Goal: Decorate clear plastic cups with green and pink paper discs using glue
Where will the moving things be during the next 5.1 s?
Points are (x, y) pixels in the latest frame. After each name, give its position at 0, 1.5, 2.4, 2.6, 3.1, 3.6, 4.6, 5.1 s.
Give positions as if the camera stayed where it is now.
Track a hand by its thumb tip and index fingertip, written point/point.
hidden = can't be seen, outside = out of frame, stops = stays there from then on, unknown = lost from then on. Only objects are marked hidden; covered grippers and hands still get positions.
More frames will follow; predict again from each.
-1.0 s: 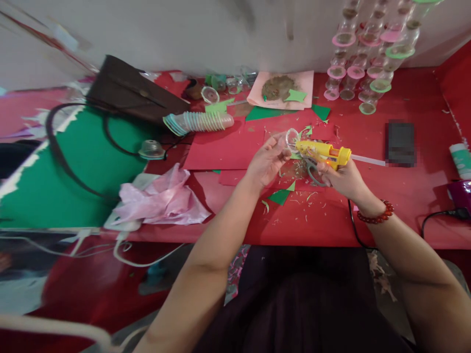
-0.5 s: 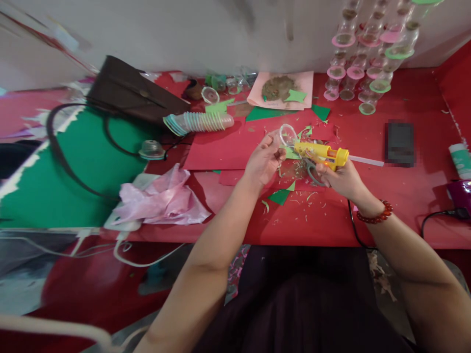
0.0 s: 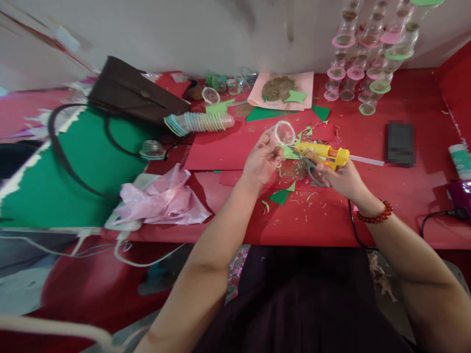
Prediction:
small clear plastic cup: (283, 135) (285, 137) (282, 135) (282, 135) (283, 136) (286, 139) (289, 142) (292, 147)
yellow hot glue gun: (322, 153) (323, 155) (326, 150) (327, 149) (330, 148) (332, 145) stops
left hand: (280, 140)/(276, 125) (283, 138)/(280, 130) (279, 139)/(273, 123) (279, 140)/(275, 125) (280, 140)/(277, 129) (283, 140)/(280, 132) (284, 142)/(284, 138) (288, 145)/(289, 140)
right hand: (308, 163)/(310, 162) (308, 163)/(310, 163) (312, 157)/(313, 160) (312, 156)/(311, 156) (315, 153)/(317, 158) (316, 150)/(328, 166) stops

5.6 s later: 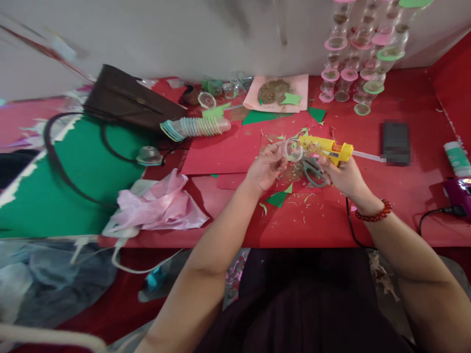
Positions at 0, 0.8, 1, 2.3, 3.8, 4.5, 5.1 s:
small clear plastic cup: (291, 151) (291, 152) (291, 150) (285, 147) (277, 139) (275, 139) (266, 133)
yellow hot glue gun: (327, 148) (327, 149) (328, 148) (328, 147) (320, 152) (321, 152) (347, 142)
left hand: (287, 149)/(288, 144) (287, 149)/(287, 144) (286, 149)/(287, 144) (278, 144)/(284, 141) (270, 137)/(272, 140) (268, 138)/(266, 146) (264, 131)/(257, 145)
right hand: (311, 153)/(315, 162) (310, 156)/(316, 164) (311, 157)/(314, 164) (312, 154)/(325, 170) (307, 161)/(309, 164) (308, 161)/(317, 169) (336, 153)/(345, 150)

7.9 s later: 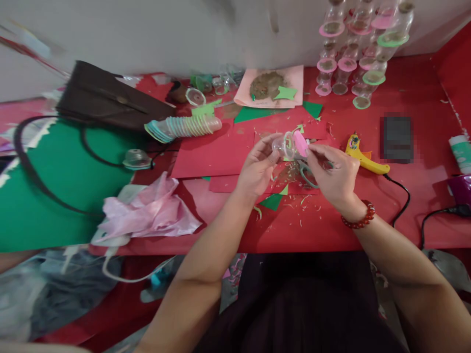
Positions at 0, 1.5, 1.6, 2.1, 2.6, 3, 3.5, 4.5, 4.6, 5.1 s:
small clear plastic cup: (285, 146) (291, 153) (292, 153) (280, 150) (289, 153) (288, 159) (293, 156) (290, 155) (290, 155) (284, 149)
pink paper disc: (300, 144) (295, 151) (295, 151) (282, 141) (292, 147) (291, 148) (294, 150) (290, 152) (290, 152) (284, 146)
left hand: (284, 149)/(277, 137) (288, 158)/(283, 142) (288, 158)/(283, 142) (277, 148)/(274, 138) (285, 151)/(281, 146) (284, 148)/(289, 156) (293, 164)/(286, 150) (293, 165)/(287, 147) (293, 165)/(286, 147) (279, 146)/(276, 139)
right hand: (309, 151)/(300, 152) (289, 163)/(291, 135) (288, 163)/(291, 135) (285, 172)/(282, 139) (294, 166)/(289, 137) (294, 168)/(283, 143) (287, 169)/(297, 153) (289, 165)/(299, 149) (289, 166)/(299, 149) (306, 143)/(308, 151)

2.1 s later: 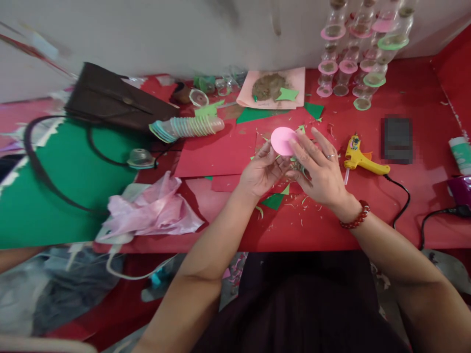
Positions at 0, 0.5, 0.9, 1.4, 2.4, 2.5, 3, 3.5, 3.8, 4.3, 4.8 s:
small clear plastic cup: (282, 150) (290, 153) (290, 159) (295, 156) (292, 155) (292, 155) (286, 149) (295, 158) stops
pink paper disc: (283, 141) (294, 147) (292, 148) (296, 150) (292, 152) (292, 152) (286, 146) (294, 155) stops
left hand: (278, 149)/(276, 138) (286, 152)/(283, 147) (286, 148)/(290, 156) (294, 164)/(288, 150) (295, 165)/(288, 147) (295, 165)/(288, 147) (281, 146)/(277, 139) (297, 165)/(288, 143) (297, 168)/(294, 149) (298, 164)/(296, 150) (298, 163)/(295, 150)
right hand: (286, 171)/(284, 139) (295, 166)/(291, 138) (296, 168)/(284, 144) (288, 168)/(298, 153) (291, 165)/(300, 149) (291, 166)/(300, 149) (308, 144)/(309, 151) (292, 160)/(296, 153) (294, 162)/(302, 148) (295, 165)/(302, 148) (292, 165)/(298, 148)

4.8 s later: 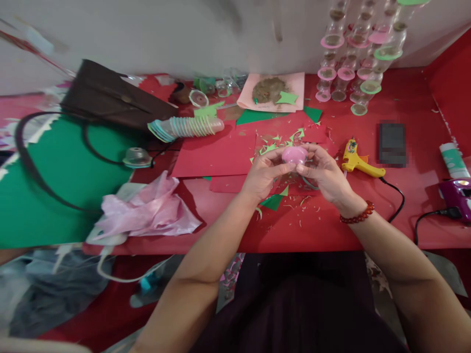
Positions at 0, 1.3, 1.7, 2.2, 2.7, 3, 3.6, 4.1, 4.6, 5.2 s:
small clear plastic cup: (294, 158) (299, 155) (300, 155) (297, 154) (286, 139) (288, 143) (298, 146) (300, 151) stops
pink paper disc: (294, 155) (299, 153) (300, 153) (297, 151) (287, 137) (288, 141) (298, 144) (300, 149) stops
left hand: (298, 165)/(295, 152) (270, 141)/(271, 154) (277, 145)/(274, 145) (301, 156)/(290, 146) (280, 132)/(278, 137) (282, 138)/(278, 140) (299, 146)/(290, 141) (302, 150)/(296, 142) (303, 149)/(296, 141) (308, 155)/(300, 145)
right hand: (292, 167)/(298, 150) (298, 161)/(304, 146) (297, 160)/(303, 146) (299, 155)/(305, 142) (320, 139)/(319, 137) (331, 132)/(320, 144) (309, 149)/(304, 150) (308, 156)/(306, 155) (307, 156)/(307, 152) (309, 156)/(310, 157)

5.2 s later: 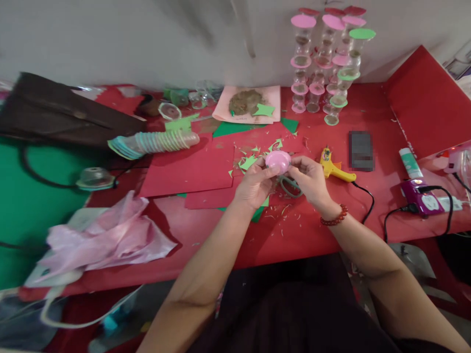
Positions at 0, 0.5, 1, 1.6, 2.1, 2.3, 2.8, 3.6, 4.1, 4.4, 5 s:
small clear plastic cup: (278, 164) (278, 164) (276, 165) (275, 164) (275, 160) (278, 162) (278, 163) (279, 163) (284, 155) (282, 155) (279, 161)
left hand: (283, 168)/(276, 158) (282, 170)/(275, 159) (283, 169)/(275, 158) (282, 167)/(274, 157) (277, 164)/(271, 159) (281, 167)/(276, 157) (282, 169)/(275, 159) (282, 167)/(274, 149) (261, 150)/(258, 157) (248, 144)/(252, 171) (282, 163)/(279, 156)
right hand: (286, 167)/(287, 167) (285, 167)/(285, 169) (284, 169)/(282, 170) (284, 169)/(280, 169) (297, 152)/(295, 169) (293, 155)/(290, 155) (289, 163)/(285, 161) (288, 163)/(286, 162) (292, 157)/(291, 156) (290, 157)/(289, 157) (286, 161)/(285, 160)

